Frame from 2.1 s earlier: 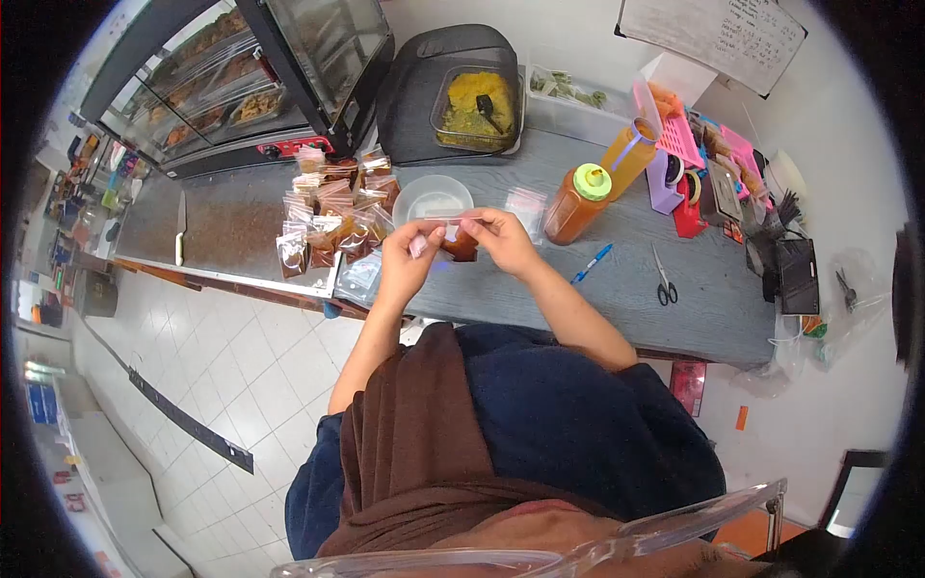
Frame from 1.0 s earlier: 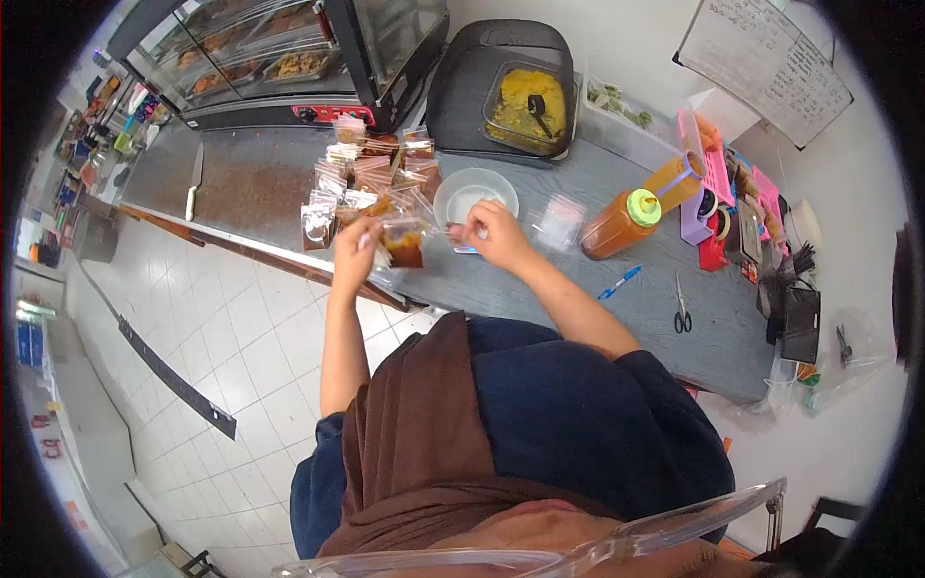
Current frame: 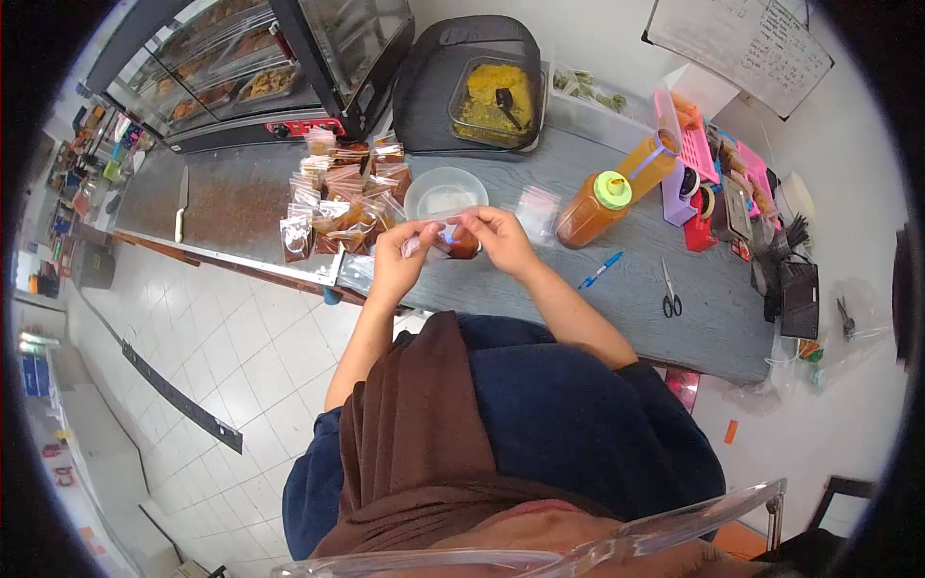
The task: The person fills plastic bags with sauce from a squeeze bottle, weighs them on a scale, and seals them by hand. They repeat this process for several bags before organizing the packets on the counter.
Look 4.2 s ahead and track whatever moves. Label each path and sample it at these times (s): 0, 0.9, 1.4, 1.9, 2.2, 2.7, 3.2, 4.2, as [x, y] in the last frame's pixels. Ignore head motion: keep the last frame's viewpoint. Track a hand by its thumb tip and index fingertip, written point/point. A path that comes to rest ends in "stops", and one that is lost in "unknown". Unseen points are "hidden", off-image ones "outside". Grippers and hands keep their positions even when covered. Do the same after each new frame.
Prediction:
sauce squeeze bottle with green cap: [593, 210] [593, 210] [593, 210] [593, 210] [593, 210] [593, 210] [593, 210] [605, 144]
bunch of empty clear zip bags: [410, 247] [340, 245] [396, 325] [425, 321] [449, 270] [463, 275] [498, 293] [475, 256]
small clear zip bag of sauce: [457, 238] [375, 253] [379, 262] stops
small clear zip bag of sauce: hidden hidden [437, 300] [463, 297] [479, 250] [486, 248] [508, 271] [492, 266]
left hand: [438, 230]/[437, 226] [353, 233]/[346, 227] [432, 275]/[443, 234] [463, 275]/[476, 241] [456, 252]/[446, 230] [465, 271]/[458, 267] [513, 288]/[516, 251] [501, 259]/[507, 202]
right hand: [460, 223]/[449, 223] [391, 252]/[431, 263] [429, 274]/[421, 260] [463, 272]/[458, 264] [492, 256]/[491, 251] [500, 260]/[504, 257] [522, 274]/[538, 245] [596, 180]/[571, 162]

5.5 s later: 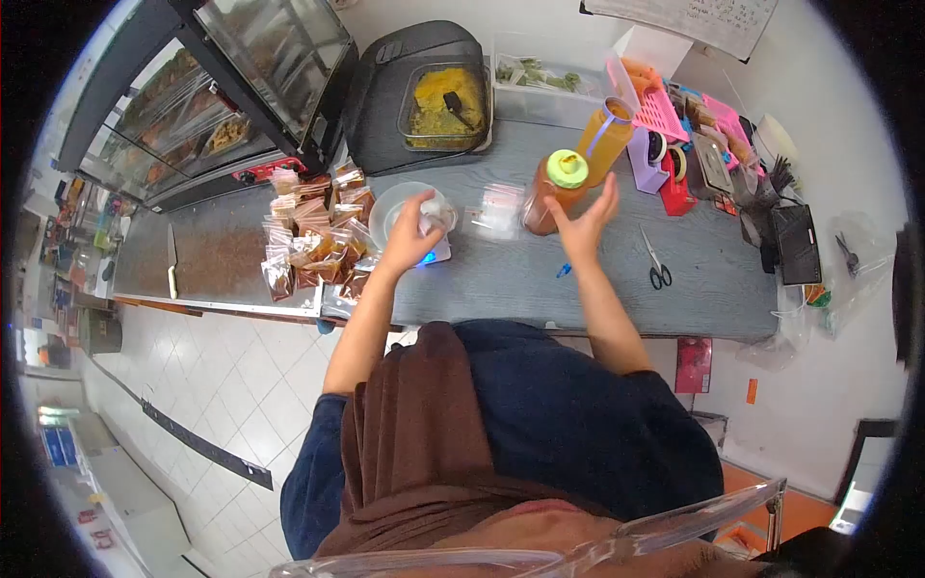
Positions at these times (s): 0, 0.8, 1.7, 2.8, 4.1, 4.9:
sauce squeeze bottle with green cap: [554, 192] [554, 192] [554, 192] [523, 140] [558, 188] [558, 188]
bunch of empty clear zip bags: [428, 225] [427, 286] [469, 295] [428, 282] [391, 258] [392, 260]
small clear zip bag of sauce: hidden [443, 261] [482, 282] [449, 286] [429, 227] [429, 251]
left hand: [438, 229]/[430, 191] [451, 275]/[441, 270] [488, 290]/[481, 254] [440, 257]/[453, 204] [406, 255]/[388, 242] [415, 244]/[416, 242]
right hand: [546, 202]/[596, 178] [453, 276]/[455, 270] [517, 254]/[544, 225] [518, 164]/[484, 151] [454, 232]/[477, 210] [433, 238]/[427, 235]

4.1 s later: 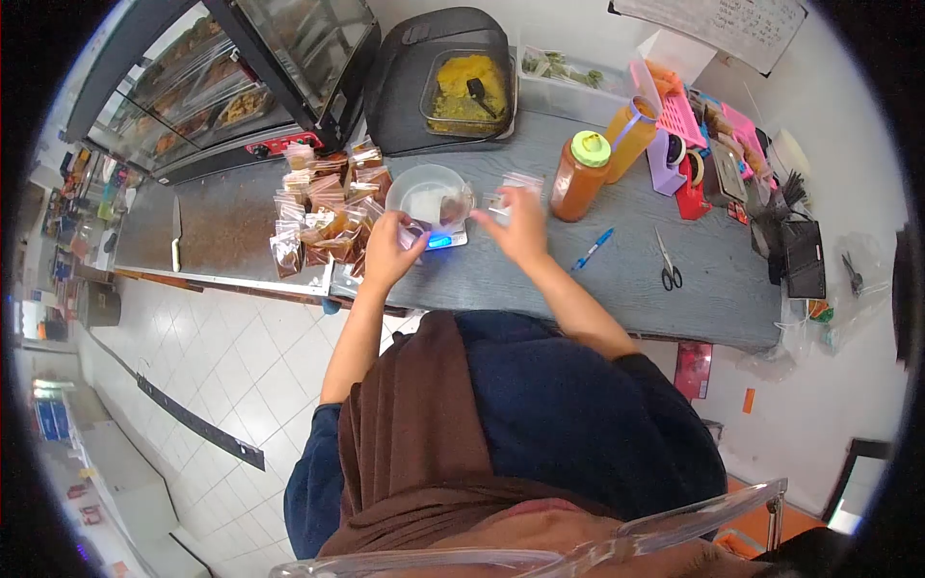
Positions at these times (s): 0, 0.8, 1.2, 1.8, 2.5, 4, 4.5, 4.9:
bunch of empty clear zip bags: [409, 238] [413, 239] [401, 252] [380, 280] [349, 259] [340, 265] [418, 310] [423, 256]
small clear zip bag of sauce: hidden hidden hidden hidden [409, 230] [371, 269] [354, 242] [354, 242]
small clear zip bag of sauce: [451, 210] [453, 233] [448, 243] [406, 260] [373, 269] hidden [372, 269] [372, 269]
small clear zip bag of sauce: hidden hidden hidden hidden hidden hidden [427, 303] [468, 226]
left hand: [424, 236]/[407, 222] [439, 224]/[439, 223] [425, 232]/[426, 234] [393, 260]/[389, 257] [360, 247]/[335, 230] [349, 254]/[344, 249] [431, 275]/[447, 240] [436, 234]/[423, 225]
right hand: [477, 216]/[501, 196] [457, 220]/[450, 216] [460, 224]/[444, 227] [401, 253]/[419, 249] [412, 242]/[415, 236] [383, 258]/[419, 267] [429, 273]/[420, 262] [476, 240]/[479, 231]

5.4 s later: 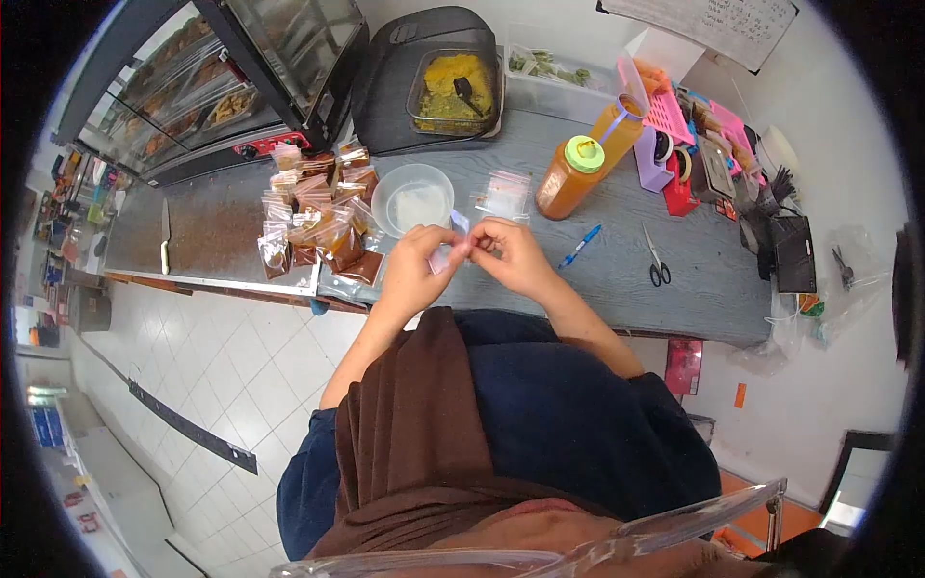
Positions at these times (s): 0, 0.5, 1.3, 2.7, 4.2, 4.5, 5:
sauce squeeze bottle with green cap: [569, 178] [569, 178] [560, 165] [537, 118] [562, 185] stops
bunch of empty clear zip bags: [439, 259] [447, 258] [440, 251] [422, 238] [478, 270] [486, 282] [483, 278]
small clear zip bag of sauce: [458, 231] [461, 235] [456, 239] [445, 245] [440, 200] stops
small clear zip bag of sauce: hidden hidden hidden hidden [494, 237] [512, 248] [499, 248]
left hand: [464, 249]/[460, 244] [450, 246]/[442, 251] [474, 260]/[465, 213] [439, 230]/[444, 183] [489, 256]/[482, 246] [501, 272]/[494, 268] [486, 263]/[479, 266]
right hand: [464, 255]/[467, 245] [482, 245]/[484, 237] [540, 183]/[581, 154] [539, 136]/[508, 109] [507, 258]/[512, 252] [509, 272]/[509, 268] [516, 262]/[522, 259]

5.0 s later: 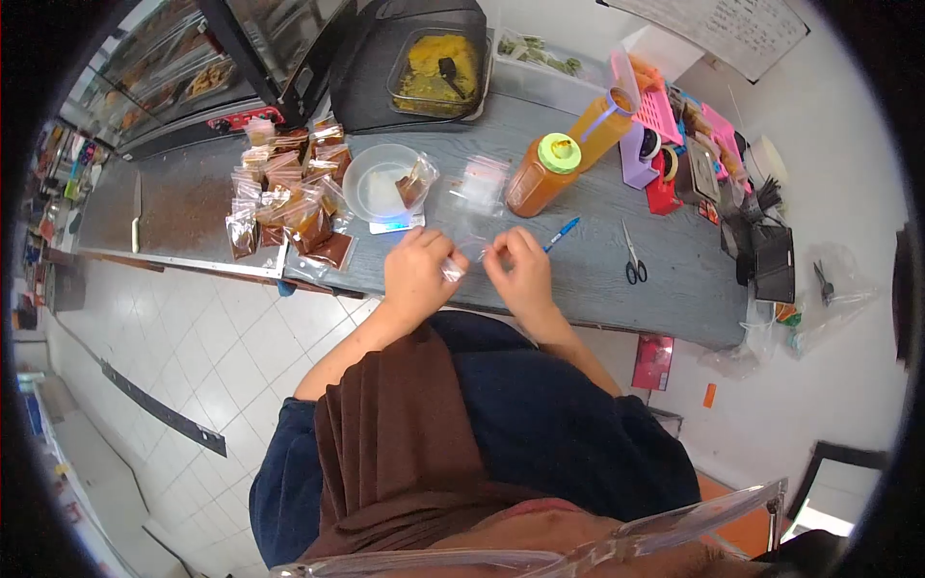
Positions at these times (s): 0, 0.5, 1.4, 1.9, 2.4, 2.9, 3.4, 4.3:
sauce squeeze bottle with green cap: [543, 175] [543, 175] [543, 115] [517, 79] [520, 82] [536, 157] [547, 172] [547, 172]
bunch of empty clear zip bags: [452, 270] [459, 274] [379, 228] [386, 244] [384, 241] [381, 189] [368, 208] [366, 226]
small clear zip bag of sauce: [471, 238] [478, 254] [414, 222] [417, 247] [415, 245] [405, 187] [411, 191] [416, 220]
left hand: [456, 254]/[448, 257] [464, 275]/[482, 229] [417, 245]/[430, 189] [404, 241]/[437, 203] [398, 232]/[431, 209] [406, 200]/[395, 164] [388, 209]/[376, 198] [396, 205]/[396, 205]
right hand: [488, 254]/[495, 251] [474, 266]/[479, 242] [539, 127]/[508, 95] [509, 92]/[468, 85] [513, 107]/[479, 93] [514, 176]/[558, 133] [438, 182]/[465, 159] [426, 204]/[411, 207]

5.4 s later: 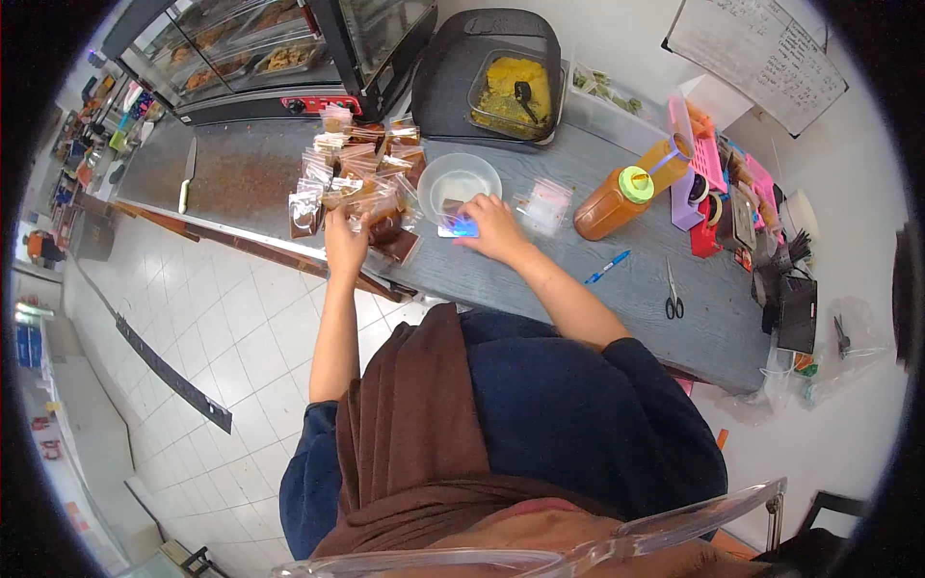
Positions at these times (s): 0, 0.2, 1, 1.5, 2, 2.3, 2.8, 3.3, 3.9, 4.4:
bunch of empty clear zip bags: [356, 224] [408, 228] [420, 240] [399, 261] [364, 234] [443, 253] [477, 283] [499, 255] [499, 262] [507, 272]
small clear zip bag of sauce: [457, 210] [458, 214] [464, 240] [432, 251] [398, 235] stops
small empty clear zip bag: hidden hidden hidden hidden hidden hidden [496, 287] [524, 230] [521, 239] [519, 246]
left hand: [363, 215]/[349, 204] [423, 223]/[408, 195] [447, 223]/[448, 226] [422, 238]/[421, 240] [378, 224]/[371, 219] [452, 239]/[453, 210] [501, 255]/[514, 229] [524, 248]/[516, 237] [520, 250]/[512, 246] [518, 267]/[517, 254]
right hand: [459, 231]/[467, 222] [458, 214]/[459, 208] [473, 218]/[462, 220] [434, 236]/[431, 238] [464, 224]/[462, 224] [467, 250]/[465, 238] [504, 258]/[504, 249] [525, 247]/[529, 243] [521, 257]/[523, 254] [527, 258]/[523, 241]

